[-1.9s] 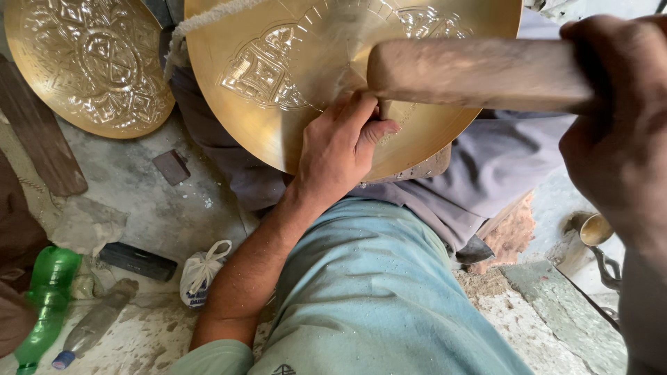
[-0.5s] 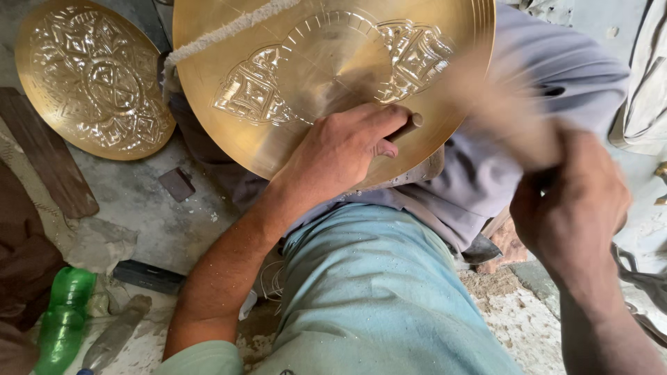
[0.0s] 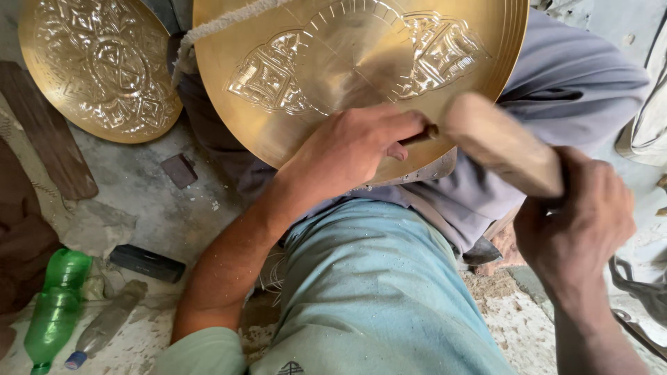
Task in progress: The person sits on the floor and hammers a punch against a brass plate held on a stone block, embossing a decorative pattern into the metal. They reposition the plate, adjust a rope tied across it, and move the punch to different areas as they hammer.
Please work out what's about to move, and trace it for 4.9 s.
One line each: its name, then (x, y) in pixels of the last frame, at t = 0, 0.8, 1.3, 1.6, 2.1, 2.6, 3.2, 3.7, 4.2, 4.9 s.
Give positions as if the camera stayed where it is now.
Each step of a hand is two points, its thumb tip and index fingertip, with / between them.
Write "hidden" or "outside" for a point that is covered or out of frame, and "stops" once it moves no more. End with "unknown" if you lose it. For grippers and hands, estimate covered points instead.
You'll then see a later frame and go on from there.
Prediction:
wooden beating stick: (513, 151) (518, 101) (551, 132) (575, 113) (534, 140) (494, 141) (572, 56) (581, 62) (603, 84) (549, 28)
small metal punch: (419, 136) (398, 114) (413, 124) (416, 125) (414, 127) (400, 129) (204, 123) (246, 109) (342, 70) (348, 76)
partly engraved brass plate: (356, 65) (356, 65) (356, 65) (356, 65) (356, 65) (356, 65) (359, 59) (395, 55) stops
left hand: (406, 150)/(423, 130) (395, 136)/(394, 105) (403, 147)/(412, 115) (395, 142)/(407, 125) (394, 144)/(407, 123) (390, 154)/(397, 123) (236, 133)/(215, 120) (275, 122)/(254, 102) (362, 89)/(341, 44) (363, 92)/(348, 56)
right hand: (549, 186)/(569, 158) (579, 127)/(577, 77) (548, 182)/(584, 143) (533, 198)/(566, 162) (529, 199)/(552, 162) (535, 183)/(557, 140) (463, 121)/(490, 104) (486, 121)/(517, 103) (530, 143)/(581, 108) (562, 74)/outside

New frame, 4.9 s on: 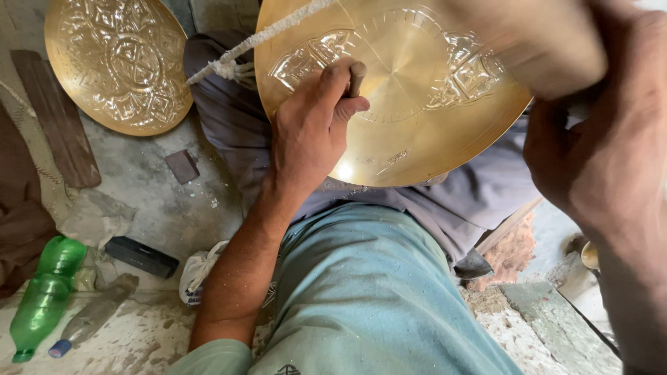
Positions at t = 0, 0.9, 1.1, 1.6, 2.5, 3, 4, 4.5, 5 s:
wooden beating stick: (542, 47) (456, 69) (545, 51) (472, 52) (474, 81) (478, 73) (427, 73) (405, 97) (451, 80)
small metal punch: (354, 83) (347, 100) (345, 97) (334, 112) (359, 111) (354, 116) (341, 131) (343, 142) (361, 126)
left hand: (367, 99)/(355, 64) (362, 108)/(340, 83) (361, 109)/(339, 85) (359, 120)/(335, 114) (374, 126)/(356, 98) (370, 131)/(349, 106) (365, 139)/(343, 138) (364, 142)/(340, 147) (379, 143)/(355, 125)
right hand: (554, 90)/(578, 16) (567, 92)/(528, 32) (564, 95)/(526, 35) (547, 102)/(504, 35) (547, 125)/(546, 43) (529, 113)/(538, 57) (525, 100)/(495, 59) (518, 97)/(487, 31) (526, 107)/(521, 48)

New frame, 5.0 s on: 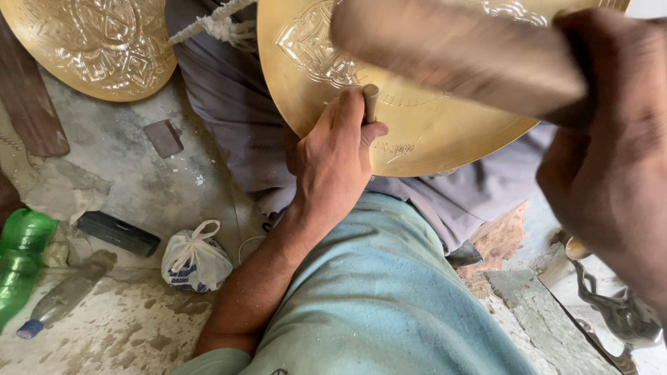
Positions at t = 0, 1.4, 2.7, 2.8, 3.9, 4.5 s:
wooden beating stick: (485, 60) (457, 76) (457, 81) (495, 109) (577, 157) (576, 155)
small metal punch: (369, 105) (360, 118) (369, 119) (354, 124) (226, 168) (327, 95)
left hand: (387, 126)/(362, 104) (385, 130)/(354, 123) (394, 140)/(365, 122) (374, 133)/(355, 111) (259, 170)/(231, 159) (351, 106)/(332, 79)
right hand: (565, 98)/(579, 28) (561, 71)/(537, 8) (566, 79)/(522, 20) (603, 108)/(564, 46) (539, 158)/(553, 156) (537, 157)/(549, 156)

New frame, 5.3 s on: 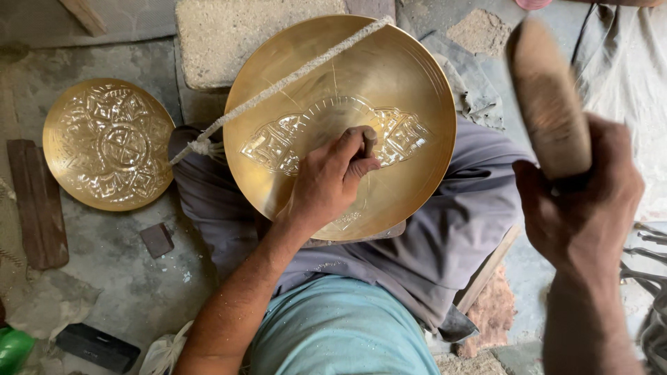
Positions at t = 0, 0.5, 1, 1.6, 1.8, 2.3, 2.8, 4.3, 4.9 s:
wooden beating stick: (552, 115) (507, 131) (494, 139) (501, 139) (477, 116) (508, 100) (517, 130) (519, 182) (460, 155)
small metal punch: (368, 146) (366, 152) (365, 160) (368, 161) (367, 158) (371, 162) (374, 162) (395, 180) (369, 175)
left hand: (379, 159)/(369, 139) (381, 161)/(366, 145) (382, 167)/(370, 150) (379, 170)/(364, 159) (381, 171)/(368, 156) (384, 174)/(373, 159) (383, 177)/(375, 155) (389, 192)/(398, 170) (376, 191)/(366, 168)
right hand: (527, 163)/(573, 135) (515, 127)/(505, 105) (506, 130)/(495, 115) (513, 131)/(498, 108) (516, 139)/(507, 96) (511, 149)/(529, 104) (513, 163)/(532, 124) (496, 202)/(507, 175) (498, 180)/(496, 155)

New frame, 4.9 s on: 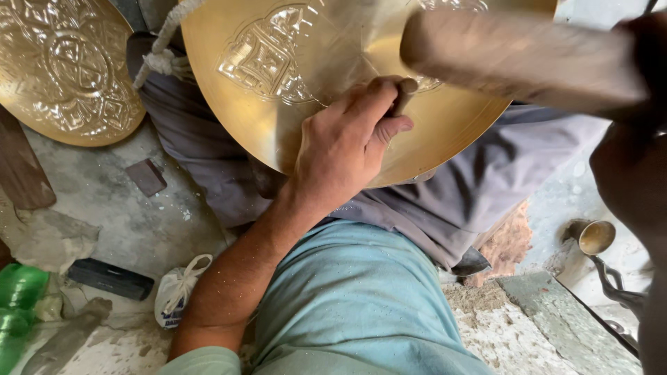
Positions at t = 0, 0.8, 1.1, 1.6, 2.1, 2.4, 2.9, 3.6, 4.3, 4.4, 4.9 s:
wooden beating stick: (542, 65) (627, 88) (538, 112) (547, 142) (613, 154) (533, 158) (607, 119) (577, 117) (548, 147) (594, 134) (594, 128)
small metal punch: (402, 98) (417, 104) (419, 112) (436, 122) (433, 126) (435, 130) (427, 122) (420, 120) (423, 130) (425, 132) (409, 127)
left hand: (411, 121)/(400, 86) (416, 133)/(412, 95) (419, 138)/(420, 105) (420, 143)/(440, 109) (413, 140)/(430, 116) (413, 145)/(427, 129) (412, 143)/(429, 110) (410, 150)/(423, 105) (402, 147)/(424, 119) (398, 143)/(413, 129) (399, 154)/(411, 116)
right hand: (595, 105)/(609, 63) (610, 122)/(605, 73) (601, 150)/(596, 98) (570, 188)/(603, 161) (560, 195)/(600, 166) (549, 187)/(590, 159) (547, 169)/(586, 134) (569, 169)/(590, 133) (536, 185)/(574, 155) (535, 186)/(588, 157) (528, 188)/(565, 156)

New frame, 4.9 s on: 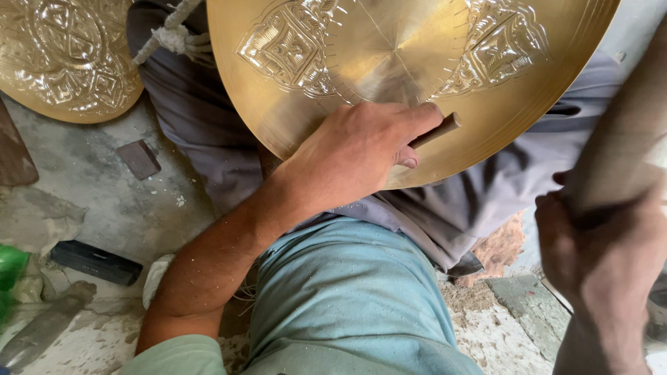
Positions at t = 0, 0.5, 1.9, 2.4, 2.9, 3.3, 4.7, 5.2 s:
wooden beating stick: (620, 146) (627, 241) (496, 258) (501, 266) (509, 273) (535, 237) (622, 265) (597, 252)
small metal punch: (436, 131) hidden (168, 240) (193, 264) (197, 262) (170, 216) hidden hidden
left hand: (422, 158)/(439, 120) (59, 168)/(38, 175) (169, 215)/(153, 221) (209, 245)/(195, 250) (212, 241)/(192, 247) (184, 193)/(170, 201) unknown
right hand: (546, 200)/(587, 171) (615, 201)/outside (490, 218)/(514, 231) (498, 227)/(494, 241) (498, 232)/(489, 240) (525, 197)/(521, 206) (653, 233)/(646, 244) (615, 223)/(615, 236)

